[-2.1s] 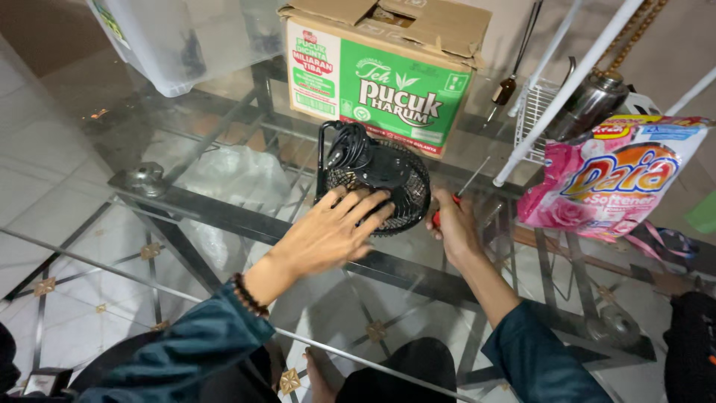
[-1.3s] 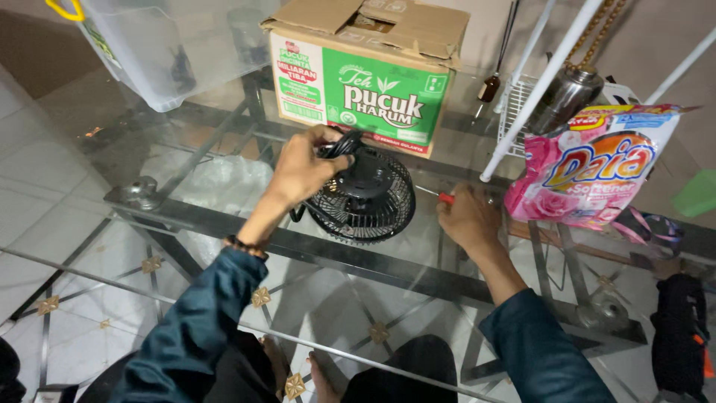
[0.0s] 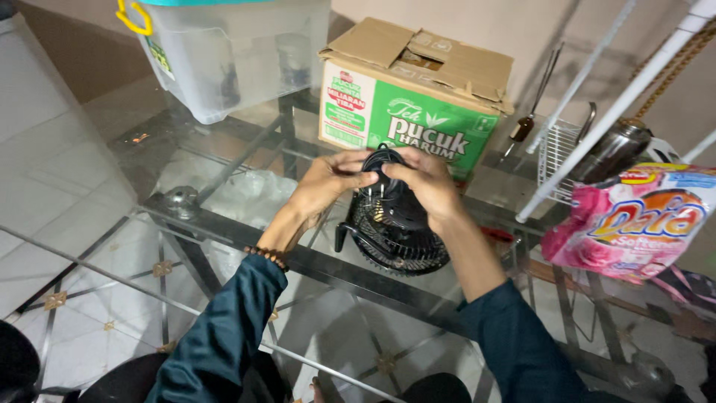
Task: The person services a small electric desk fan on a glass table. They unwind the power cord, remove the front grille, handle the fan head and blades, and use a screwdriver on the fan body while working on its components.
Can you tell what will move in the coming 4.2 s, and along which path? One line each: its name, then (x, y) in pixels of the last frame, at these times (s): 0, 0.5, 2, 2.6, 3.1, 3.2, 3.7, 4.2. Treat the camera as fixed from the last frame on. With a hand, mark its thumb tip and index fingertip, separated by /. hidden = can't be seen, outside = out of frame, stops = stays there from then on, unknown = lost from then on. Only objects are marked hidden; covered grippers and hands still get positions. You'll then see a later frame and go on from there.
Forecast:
black power cord with plug: (381, 170) (380, 171) (379, 162) (379, 161) (379, 161) (385, 157) (378, 185) (383, 177)
left hand: (372, 179)/(372, 158) (377, 162)/(365, 157) (372, 175)/(362, 167) (371, 176)/(370, 160) (367, 165)/(368, 165) (375, 170)/(371, 169) (345, 153)/(358, 157) (327, 142)/(333, 132)
right hand: (386, 166)/(380, 157) (382, 200)/(381, 151) (377, 173)/(390, 147) (380, 180)/(387, 151) (379, 171)/(391, 152) (385, 165)/(399, 151) (372, 184)/(367, 160) (396, 172)/(373, 155)

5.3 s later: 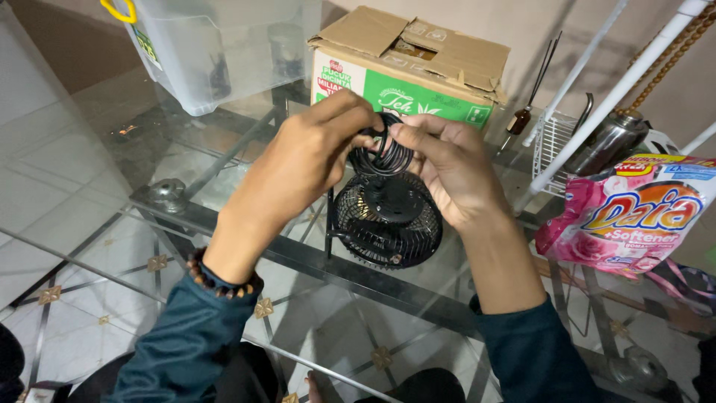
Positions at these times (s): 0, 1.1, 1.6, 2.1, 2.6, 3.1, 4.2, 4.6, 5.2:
black power cord with plug: (381, 149) (348, 137) (333, 131) (309, 138) (319, 145) (311, 152) (297, 154) (311, 171) (280, 157)
left hand: (356, 142)/(375, 125) (340, 137)/(346, 125) (333, 142)/(326, 117) (324, 145)/(317, 138) (301, 129)/(316, 139) (328, 174)/(323, 141) (314, 155)/(314, 152) (302, 153)/(320, 160) (262, 148)/(280, 154)
right hand: (404, 129)/(395, 130) (362, 154)/(358, 126) (369, 160)/(365, 154) (390, 153)/(397, 152) (361, 173)/(361, 168) (371, 168)/(364, 157) (403, 165)/(398, 168) (449, 134)/(436, 136) (299, 237)/(301, 223)

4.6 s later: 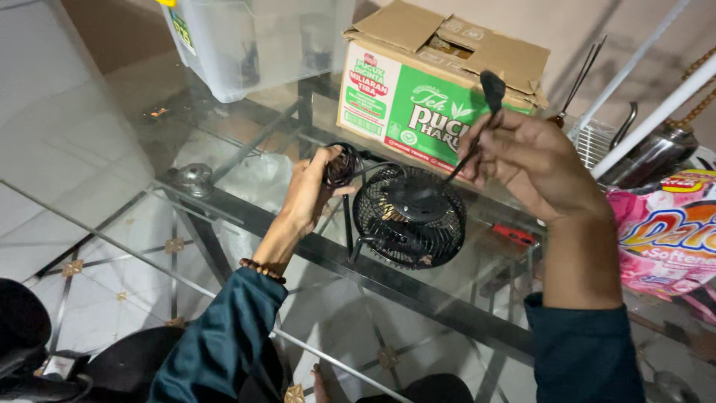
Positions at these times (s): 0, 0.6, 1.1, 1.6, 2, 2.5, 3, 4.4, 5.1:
black power cord with plug: (341, 166) (310, 150) (241, 160) (118, 133) (164, 141) (228, 100) (297, 154) (221, 144) (267, 162)
left hand: (333, 146)/(349, 155) (291, 139)/(310, 147) (185, 139)/(220, 128) outside (85, 109)/(77, 114) (185, 21)/(185, 40) (266, 120)/(257, 97) (259, 145)/(220, 101) (316, 161)/(312, 132)
right hand: (491, 136)/(476, 137) (327, 232)/(330, 217) (321, 255)/(308, 211) (318, 252)/(314, 200) (316, 244)/(322, 198) (319, 245)/(319, 195) (327, 244)/(321, 199) (324, 236)/(328, 201) (320, 236)/(317, 201)

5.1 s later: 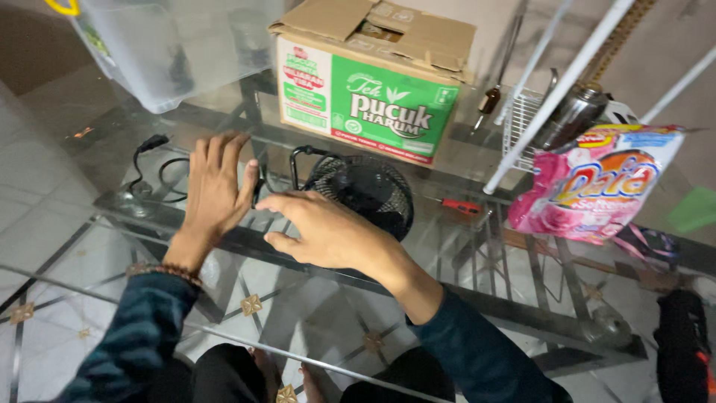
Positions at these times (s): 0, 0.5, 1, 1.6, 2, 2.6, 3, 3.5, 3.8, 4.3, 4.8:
black cordless electric screwdriver: hidden outside (669, 355) (685, 333) (515, 243) (434, 203) (449, 202) (503, 194) (589, 206) (569, 229) (515, 241)
metal screwdriver bit: hidden hidden hidden (670, 228) (454, 190) (380, 190) (395, 192) (363, 176) (378, 178) (341, 167) (354, 169)
left hand: (256, 166)/(248, 138) (387, 263)/(394, 246) (488, 292)/(508, 274) (465, 253)/(473, 232) (426, 203)/(440, 178) (385, 188)/(383, 181) (384, 189)/(387, 190) (355, 180)/(360, 181) (366, 180)/(364, 173) (336, 168)/(341, 161) (355, 173)/(345, 167)
right hand: (265, 240)/(258, 206) (528, 216)/(523, 176) (652, 332)/(693, 354) (668, 311)/(681, 306) (494, 275)/(515, 227) (442, 237)/(426, 193) (454, 237)/(437, 203) (506, 230)/(485, 195) (571, 228)/(575, 197) (545, 206)/(551, 192) (495, 236)/(497, 207)

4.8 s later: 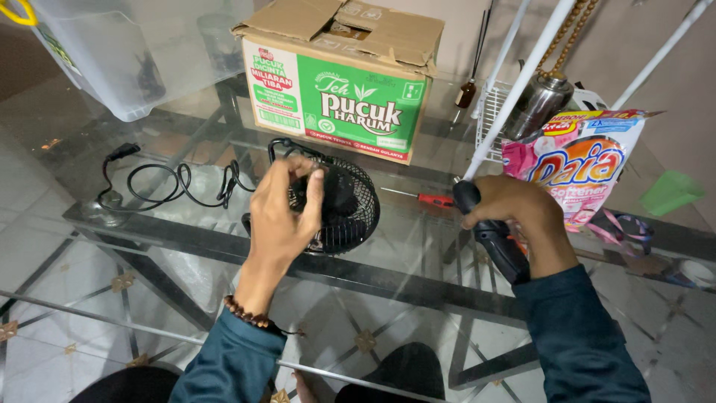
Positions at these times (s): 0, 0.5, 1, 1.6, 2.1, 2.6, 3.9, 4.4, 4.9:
metal screwdriver bit: (314, 167) (288, 166) (290, 171) (295, 161) (280, 177) (301, 249) (322, 260) (319, 256) (312, 255)
left hand: (316, 170)/(305, 166) (291, 168)/(285, 155) (291, 177)/(289, 164) (288, 173)/(285, 158) (277, 186)/(269, 173) (293, 260)/(287, 245) (298, 274)/(297, 263) (302, 246)/(299, 257) (305, 257)/(303, 282)
right hand: (471, 227)/(473, 199) (468, 232)/(470, 212) (419, 184)/(427, 152) (309, 160)/(303, 149) (284, 178)/(287, 163) (328, 280)/(333, 277) (335, 264)/(340, 260) (335, 263)/(340, 261) (319, 251)/(314, 241)

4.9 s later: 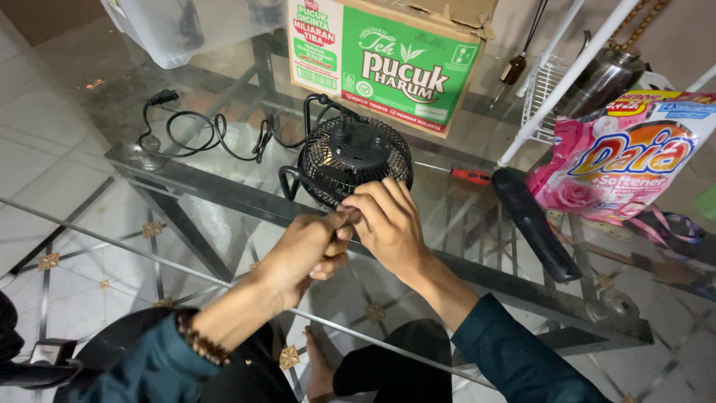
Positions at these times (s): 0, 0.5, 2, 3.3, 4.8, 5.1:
metal screwdriver bit: (345, 215) (297, 187) (354, 189) hidden hidden hidden
left hand: (338, 216)/(334, 240) (282, 188)/(291, 212) (337, 194)/(337, 187) (359, 202)/(364, 185) (349, 177)/(343, 154) (306, 155)/(272, 121)
right hand: (353, 211)/(350, 200) (354, 217)/(342, 202) (368, 201)/(368, 179) (440, 146)/(447, 139) (437, 113)/(443, 113) (412, 123)/(411, 115)

